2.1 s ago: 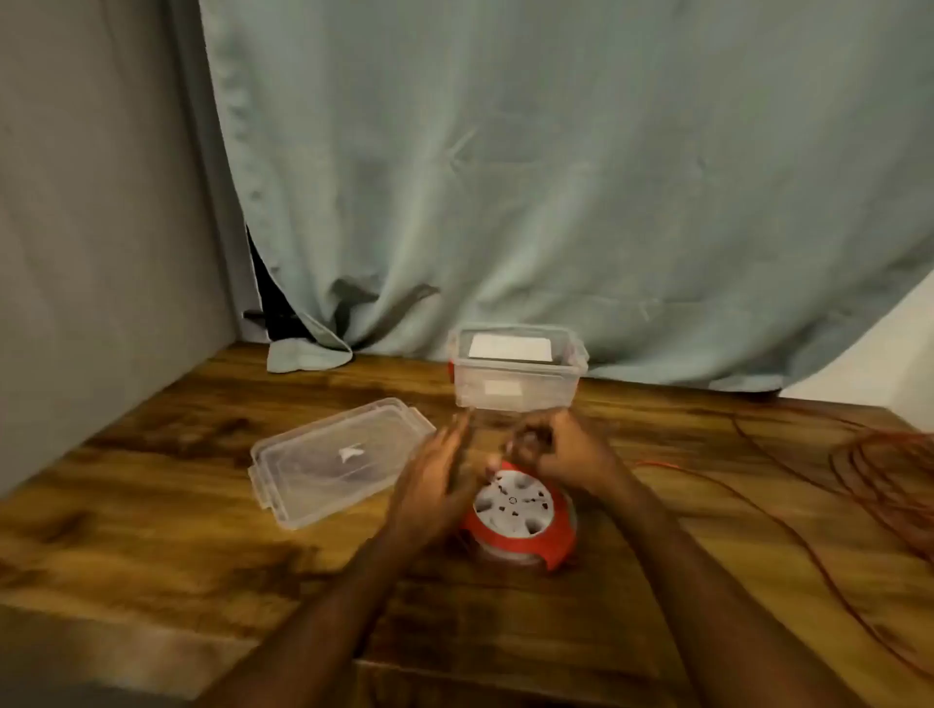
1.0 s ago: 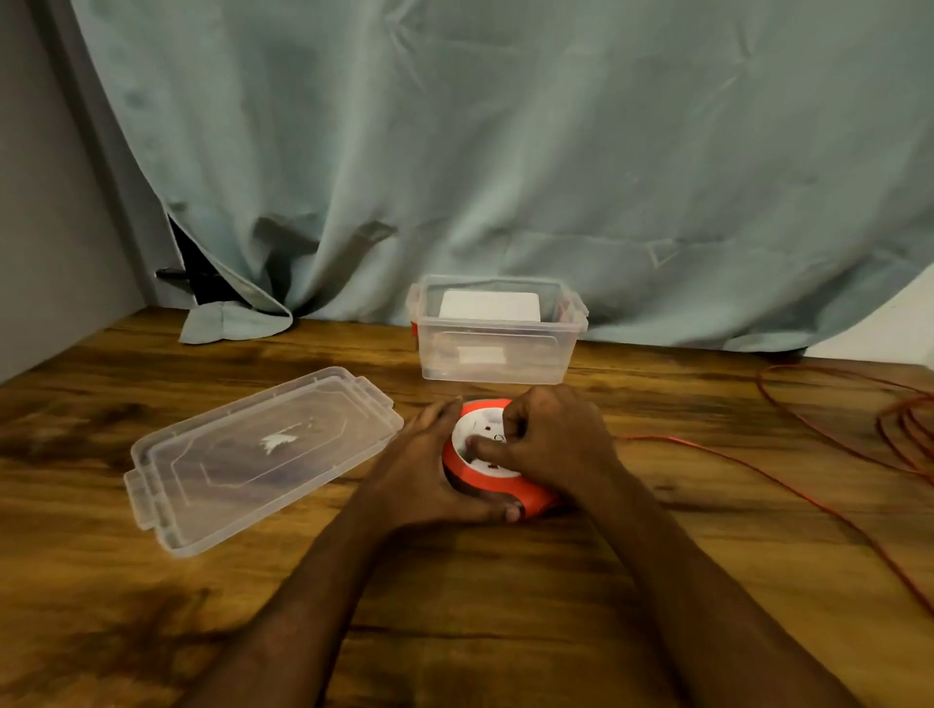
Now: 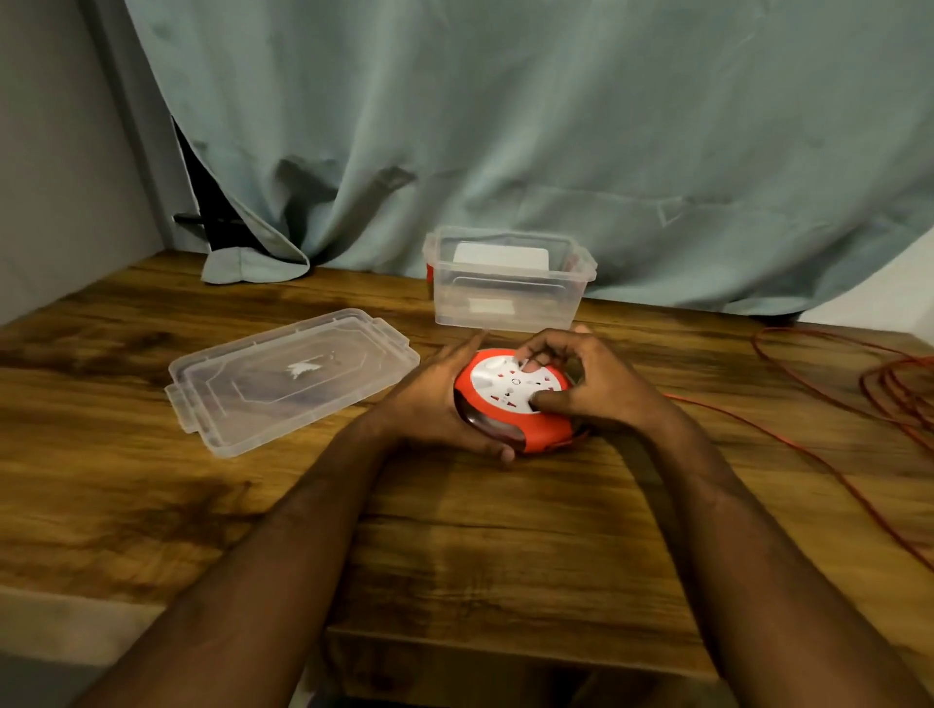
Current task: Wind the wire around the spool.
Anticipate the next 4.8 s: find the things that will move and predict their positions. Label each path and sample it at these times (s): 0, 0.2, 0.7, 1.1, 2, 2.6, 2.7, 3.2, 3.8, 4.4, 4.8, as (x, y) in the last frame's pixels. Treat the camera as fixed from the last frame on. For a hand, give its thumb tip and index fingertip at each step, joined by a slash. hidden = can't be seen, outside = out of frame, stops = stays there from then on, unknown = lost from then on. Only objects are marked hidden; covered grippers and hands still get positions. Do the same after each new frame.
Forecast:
orange and white extension reel: (515, 397) (517, 397) (508, 400) (507, 393) (506, 408) (497, 400) (501, 398) (501, 395) (499, 400) (501, 397) (493, 400)
long red power cord: (810, 455) (810, 455) (811, 469) (812, 475) (798, 487) (783, 554) (795, 560) (828, 573) (860, 530) (837, 463) (813, 439)
left hand: (517, 458)/(494, 333) (515, 456)/(486, 329) (511, 460)/(494, 326) (499, 450)/(483, 316) (475, 348)/(479, 381) (463, 342)/(473, 364) (462, 341)/(470, 364) (456, 338)/(464, 354) stops
right hand: (523, 403)/(513, 358) (528, 400)/(527, 364) (484, 377)/(524, 379) (533, 395)/(514, 355) (523, 419)/(516, 361) (488, 376)/(500, 364) (513, 379)/(501, 343) (510, 409)/(516, 332) (498, 380)/(494, 356) (508, 410)/(517, 345) (479, 385)/(522, 395)

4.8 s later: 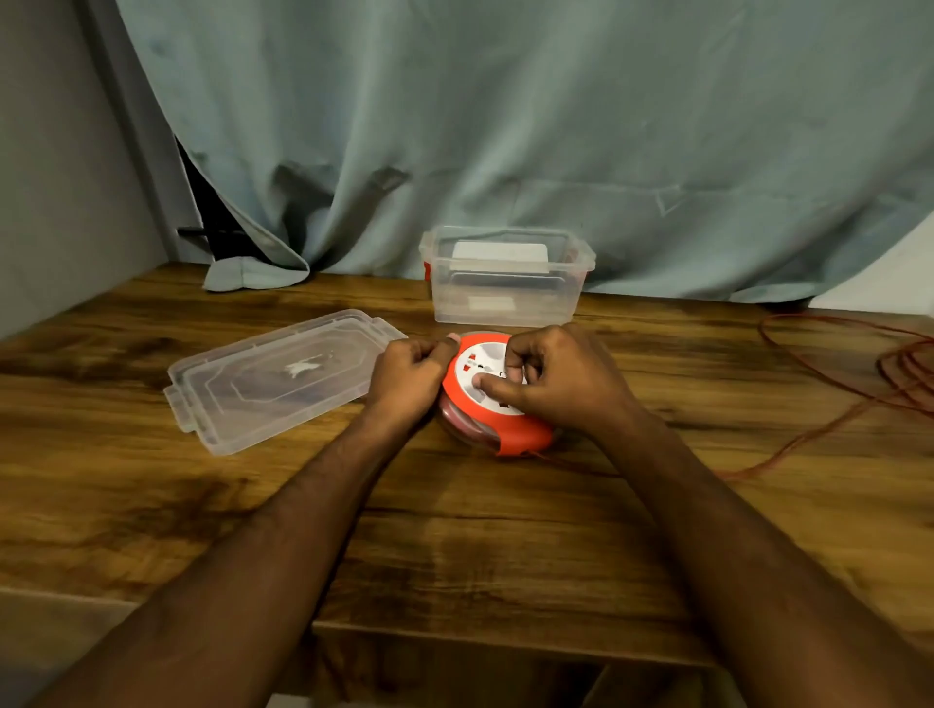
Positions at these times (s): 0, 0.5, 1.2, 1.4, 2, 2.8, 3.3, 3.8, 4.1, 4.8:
long red power cord: (832, 425) (837, 421) (835, 420) (840, 415) (840, 410) (832, 416) (810, 426) (807, 428) (799, 432) (747, 448)
right hand: (477, 376)/(523, 384) (528, 392)/(499, 327) (518, 399)/(504, 333) (506, 403)/(511, 338) (503, 371)/(503, 349) (500, 399)/(513, 306) (478, 374)/(493, 350) (523, 388)/(496, 301) (507, 398)/(507, 294) (479, 361)/(495, 340)

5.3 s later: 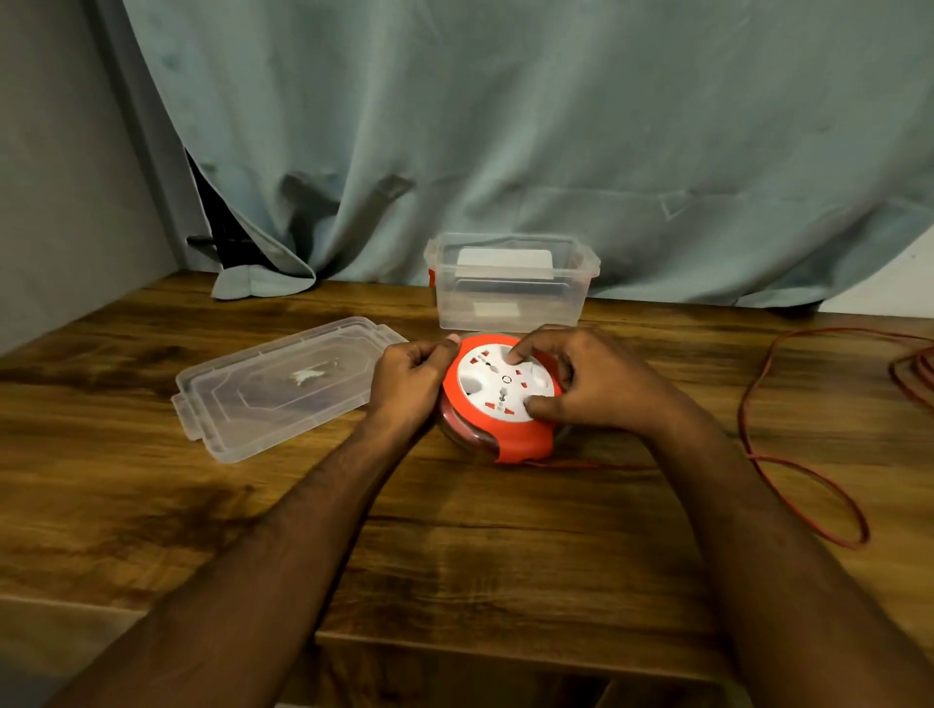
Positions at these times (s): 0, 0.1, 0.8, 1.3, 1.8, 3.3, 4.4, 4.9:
orange and white extension reel: (502, 396) (503, 395) (505, 397) (503, 397) (499, 402) (497, 399) (486, 369) (456, 327)
long red power cord: (750, 454) (737, 420) (763, 384) (756, 394) (736, 405) (737, 396) (756, 364) (690, 359)
left hand: (452, 337)/(466, 356) (453, 338)/(469, 357) (457, 336)/(476, 358) (455, 338)/(473, 356) (459, 338)/(478, 362) (466, 342)/(474, 354) (432, 324)/(447, 324) (393, 313)/(410, 318)
right hand: (526, 405)/(511, 358) (512, 409)/(521, 363) (532, 390)/(509, 358) (505, 410)/(535, 364) (481, 377)/(526, 397) (488, 373)/(513, 359) (489, 378)/(511, 317) (478, 437)/(468, 439)

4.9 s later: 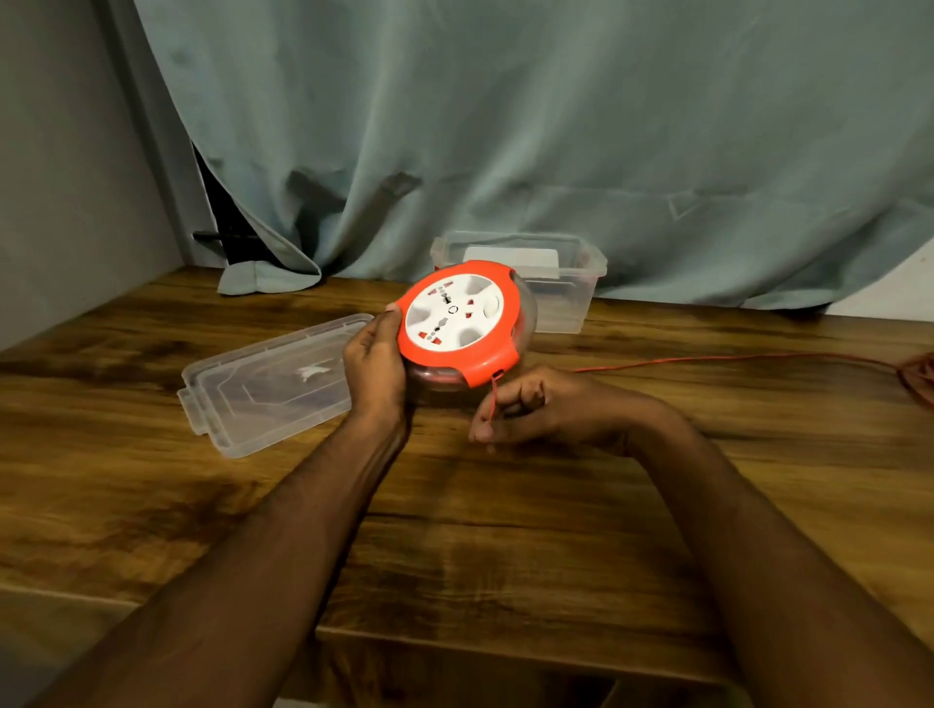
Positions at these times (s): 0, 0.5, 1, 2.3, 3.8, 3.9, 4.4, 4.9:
orange and white extension reel: (463, 324) (476, 359) (509, 393) (509, 395) (507, 388) stops
long red power cord: (700, 358) (711, 318) (773, 330) (755, 350) (727, 379) (728, 378) (736, 375) (731, 394)
left hand: (400, 309)/(417, 315) (422, 309)/(432, 315) (463, 337)/(480, 341) (461, 332)/(478, 342) (460, 321)/(477, 319) stops
right hand: (485, 434)/(474, 436) (542, 409)/(552, 406) (562, 369)/(537, 333) (515, 414)/(518, 339) (484, 372)/(521, 362) (484, 368)/(507, 357) (534, 405)/(513, 305) (488, 389)/(523, 325)

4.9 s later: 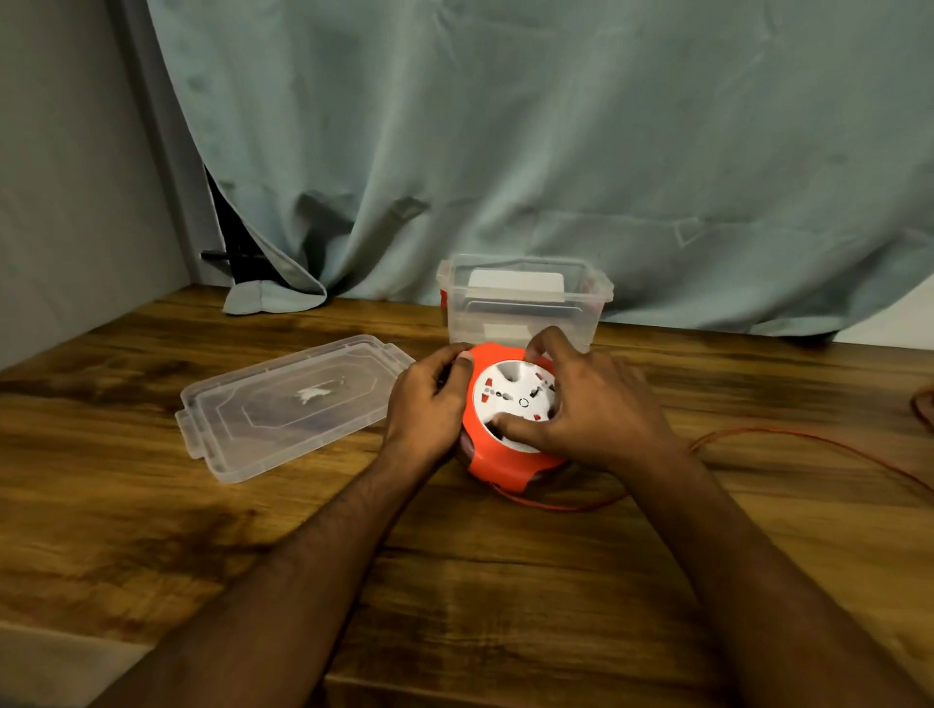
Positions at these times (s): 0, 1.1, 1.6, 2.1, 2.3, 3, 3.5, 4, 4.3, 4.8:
long red power cord: (744, 429) (782, 449) (781, 512) (788, 514) (796, 515) (846, 567) (646, 567) (655, 568) (660, 567) (663, 559)
left hand: (469, 347)/(483, 343) (468, 348)/(481, 349) (473, 349)/(490, 348) (472, 353)/(494, 360) (474, 350)/(494, 351) (470, 351)/(493, 356) (472, 351)/(496, 359) (469, 351)/(495, 359) (471, 350)/(495, 361) (460, 354)/(484, 360)
right hand: (493, 418)/(528, 353) (530, 440)/(525, 354) (487, 403)/(532, 391) (526, 418)/(508, 357) (533, 432)/(506, 359) (532, 448)/(531, 370) (494, 416)/(546, 412) (550, 428)/(512, 384) (545, 431)/(527, 374) (524, 444)/(545, 379)

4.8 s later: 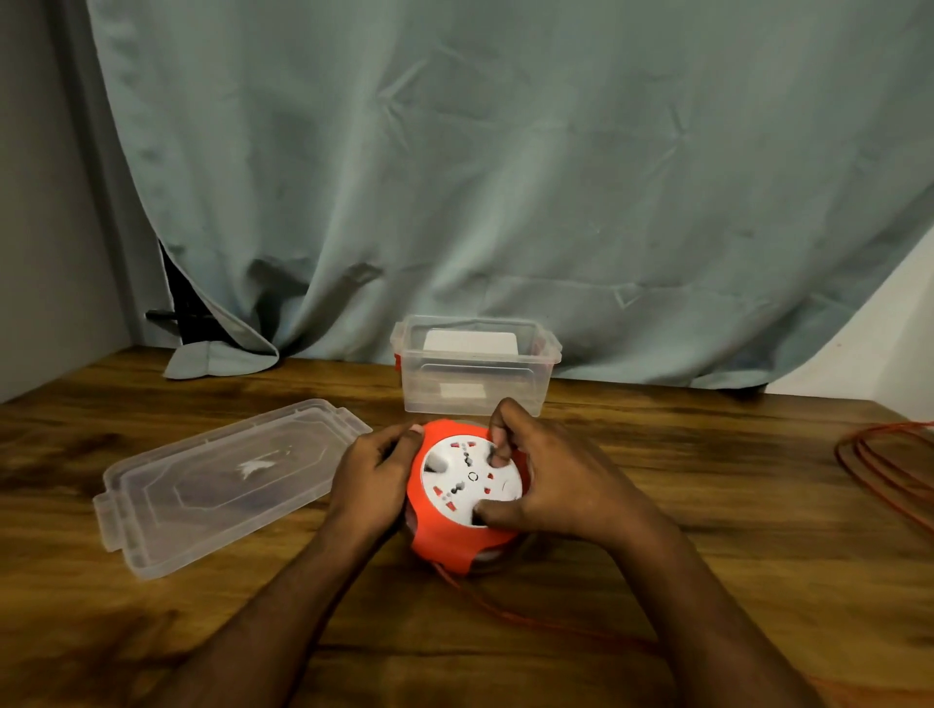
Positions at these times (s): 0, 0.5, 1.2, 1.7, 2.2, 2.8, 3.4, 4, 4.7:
long red power cord: (613, 638) (757, 626) (773, 618) (778, 624) (760, 596) (740, 585) (753, 582) (747, 581) (765, 579)
left hand: (411, 421)/(437, 426) (416, 422)/(440, 427) (433, 430)/(436, 420) (422, 428)/(425, 419) (420, 426)/(424, 417) (433, 421)/(434, 413) (433, 420)/(431, 413) (439, 424)/(439, 415) (426, 427)/(430, 416)
right hand: (474, 517)/(494, 447) (449, 487)/(498, 480) (488, 480)/(467, 445) (491, 499)/(466, 395) (468, 511)/(473, 417) (449, 474)/(470, 439) (493, 509)/(467, 399) (450, 504)/(514, 484) (498, 503)/(469, 445)

